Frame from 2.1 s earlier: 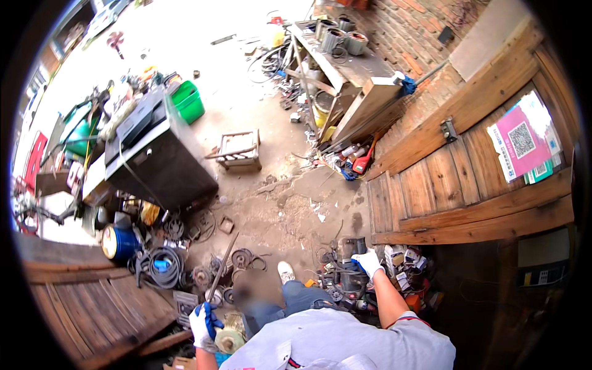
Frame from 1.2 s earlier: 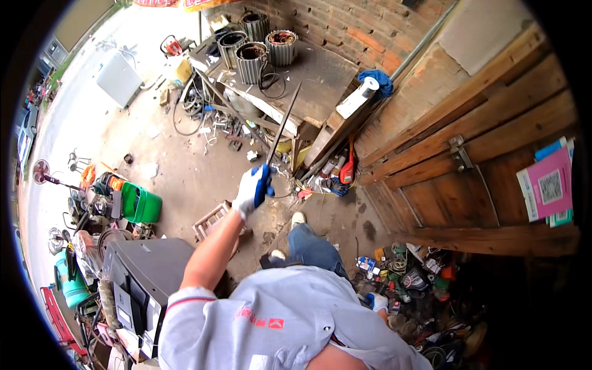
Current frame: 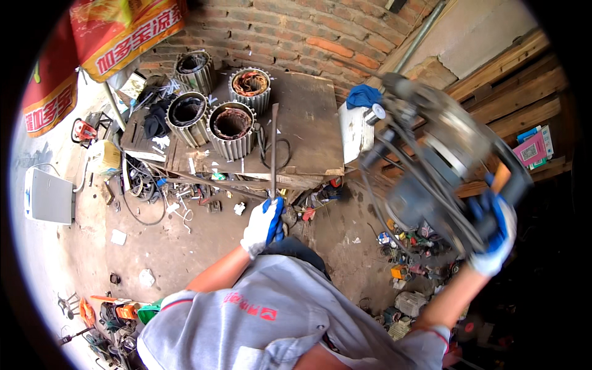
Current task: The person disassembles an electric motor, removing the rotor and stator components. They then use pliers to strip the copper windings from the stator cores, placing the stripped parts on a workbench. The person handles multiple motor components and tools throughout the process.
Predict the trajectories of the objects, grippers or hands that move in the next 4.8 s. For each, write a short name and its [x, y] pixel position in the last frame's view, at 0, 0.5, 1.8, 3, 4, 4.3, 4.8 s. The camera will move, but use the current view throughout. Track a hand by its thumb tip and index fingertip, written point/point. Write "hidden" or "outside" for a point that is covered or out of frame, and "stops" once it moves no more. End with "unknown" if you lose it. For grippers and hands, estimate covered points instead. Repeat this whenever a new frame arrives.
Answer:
electric demolition hammer: [442, 162] [318, 170] [324, 180] [330, 133] [336, 126] [322, 125] [319, 129]
long steel chisel bit: [274, 153] [263, 160] [301, 127] stops
black power cord with plug: [421, 180] [316, 174] [306, 183] [332, 145] [308, 216] [298, 225] [299, 206]
left hand: [282, 201]/[284, 213] [261, 225]/[260, 234] [325, 122]/[327, 121] [354, 82]/[345, 67] [352, 72]/[345, 62] [333, 62]/[328, 52] [336, 56]/[331, 50]
right hand: [504, 203]/[498, 188] [347, 195]/[342, 188] [351, 216]/[341, 217] [347, 172]/[340, 170] [332, 213]/[322, 204] [323, 221]/[314, 208] [307, 180]/[303, 180]

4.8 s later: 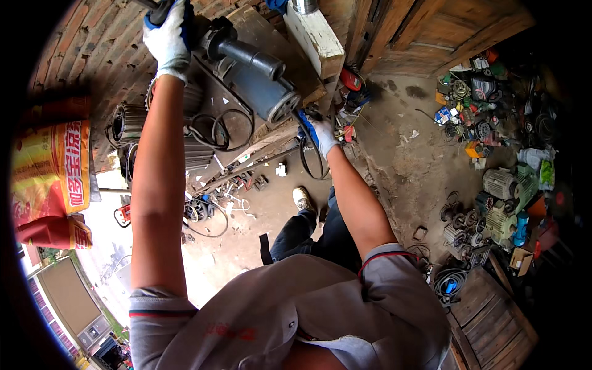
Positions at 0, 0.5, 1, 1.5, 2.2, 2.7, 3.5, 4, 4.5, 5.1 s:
electric demolition hammer: [245, 72] [238, 70] [247, 65] [241, 78] [225, 68] [223, 81] [233, 73] [236, 78] [235, 81] [277, 114]
black power cord with plug: [313, 148] [316, 161] [479, 110] outside hidden outside outside outside outside outside
left hand: [174, 1]/outside [163, 4]/[166, 7] [182, 8]/[170, 15] [183, 24]/[167, 28] [180, 37]/[167, 40] [165, 62]/[154, 63] [186, 31]/[169, 34] [195, 22]/[173, 28] [174, 30]/[162, 35] [187, 79]/[181, 60]
right hand: [302, 117]/[300, 117] [333, 113]/[339, 113] unknown

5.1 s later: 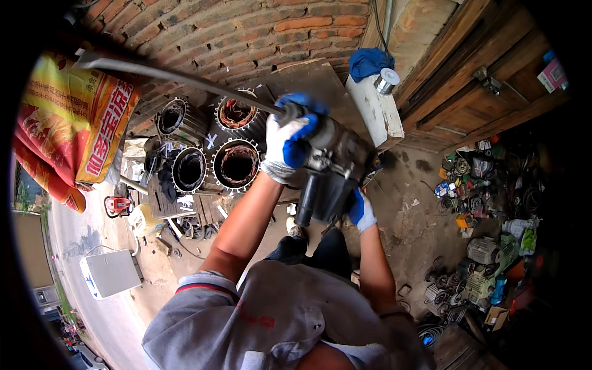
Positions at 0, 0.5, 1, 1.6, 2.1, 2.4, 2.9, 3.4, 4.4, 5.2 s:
electric demolition hammer: [333, 166] [370, 183] [358, 152] [370, 160] [346, 163] stops
finned stator with dark copper windings: [238, 165] [238, 165] [238, 165] [238, 165] [238, 165] [245, 163] [265, 180] [265, 165] [272, 155] [254, 169]
left hand: [308, 120]/[307, 101] [359, 109]/[359, 113] [384, 153]/[374, 135] [236, 228]/[233, 221] [236, 230]/[235, 220] [235, 240]/[234, 234] [242, 212]/[241, 203] [245, 176]/[249, 169] [241, 164]/[250, 161] [187, 169]/[175, 173]
right hand: [358, 187]/[347, 185] [376, 219]/[373, 215] [375, 198]/[367, 192] [391, 202]/[393, 196] [273, 179]/[276, 153] [236, 183]/[255, 166] [281, 213]/[278, 192] [284, 186]/[282, 168] [296, 168]/[297, 150] [253, 197]/[261, 177]

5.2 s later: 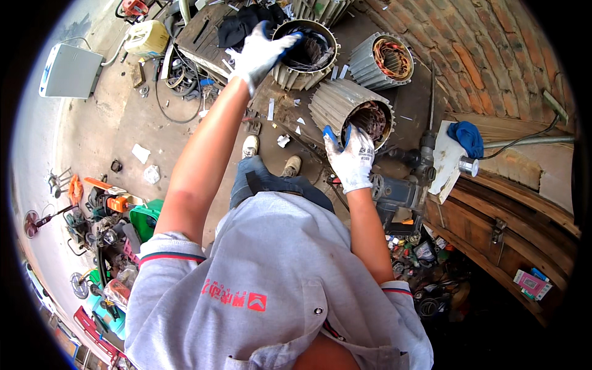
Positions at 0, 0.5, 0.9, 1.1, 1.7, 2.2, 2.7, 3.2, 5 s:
finned stator with dark copper windings: [353, 113] [357, 113] [343, 97] [351, 94] [351, 94] [351, 94] [351, 94] [351, 94] [346, 99]
finned stator with black windings: [303, 54] [273, 56] [251, 53] [250, 61] [260, 88] [296, 123] [333, 120] [307, 70] [290, 57]
left hand: [291, 39]/[264, 26] [259, 37]/[266, 27] [214, 38]/[218, 26] [210, 51]/[213, 37] [231, 107]/[236, 83] [274, 134]/[292, 109] [244, 116]/[262, 91] [303, 47]/[311, 33] [281, 47]/[279, 18]
right hand: [328, 133]/[349, 125] [321, 123]/[342, 119] [304, 104]/[326, 100] [311, 107]/[341, 91] [249, 135]/[294, 102] [313, 165]/[314, 155] [347, 151]/[328, 140] [317, 89]/[301, 108] [353, 107]/[371, 106]

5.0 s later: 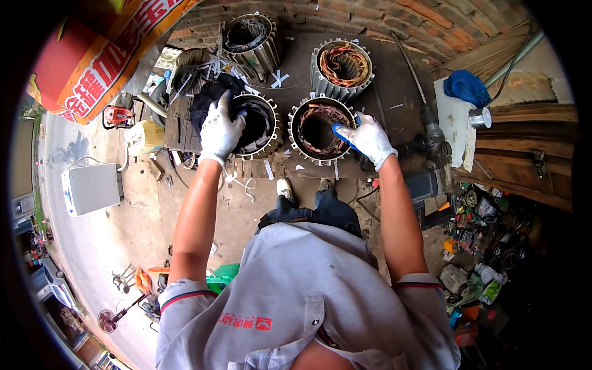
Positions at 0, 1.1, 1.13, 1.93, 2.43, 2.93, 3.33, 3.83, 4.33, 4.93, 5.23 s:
finned stator with bright copper windings: [341, 69] [366, 74] [372, 79] [349, 75] [353, 60] [358, 63] [358, 71] [352, 70] [358, 73] [359, 73] [354, 72]
finned stator with attached cable: [251, 44] [251, 44] [251, 44] [251, 44] [251, 44] [251, 44] [251, 44] [251, 45] [246, 52] [273, 41] [278, 46]
left hand: [242, 116]/[226, 91] [236, 120]/[227, 99] [237, 120]/[227, 98] [237, 118]/[228, 97] [236, 114]/[227, 95] [237, 114]/[226, 95] [250, 71]/[232, 56] [267, 36]/[240, 48] [242, 30]/[237, 33] [270, 11]/[275, 17] [282, 8]/[267, 6]
right hand: [335, 130]/[354, 115] [384, 62]/[378, 59] [388, 63]/[381, 58] [359, 66]/[373, 63] [380, 72]/[385, 40] [341, 78]/[360, 72] [354, 56]/[366, 34] [346, 54]/[357, 39] stops

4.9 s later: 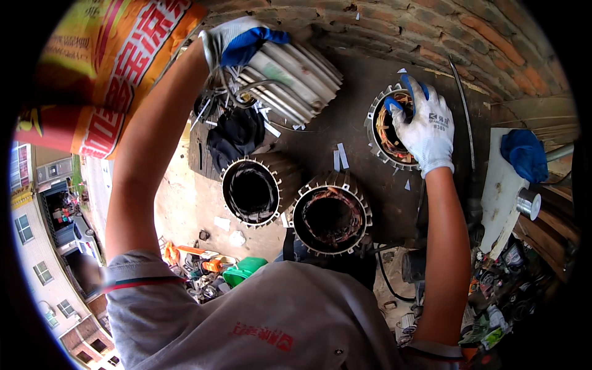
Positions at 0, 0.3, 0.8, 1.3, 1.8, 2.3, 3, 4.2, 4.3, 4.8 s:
finned stator with dark copper windings: [330, 215] [330, 215] [330, 215] [330, 215] [330, 215] [330, 215] [342, 199] [236, 171] [231, 174] [241, 183]
finned stator with black windings: [256, 189] [256, 189] [256, 189] [256, 189] [256, 189] [256, 189] [229, 178] [200, 154] [199, 153] [188, 197]
finned stator with attached cable: [289, 79] [302, 77] [298, 78] [283, 74] [261, 91] stops
left hand: [282, 36]/[292, 41] [303, 26]/[286, 21] [305, 39]/[286, 34] [299, 86]/[312, 28] [270, 130]/[280, 93] [239, 220]/[236, 204] [222, 158]/[220, 137] [199, 139]/[202, 118] [196, 139]/[201, 117] [227, 206]/[212, 190]
right hand: [394, 104]/[410, 77] [391, 100]/[408, 72] [399, 98]/[415, 72] [396, 99]/[414, 74] [398, 94]/[417, 67] [392, 207]/[402, 179] [370, 188]/[381, 169] [253, 173]/[277, 167] [248, 182]/[268, 168] [416, 294]/[421, 283]

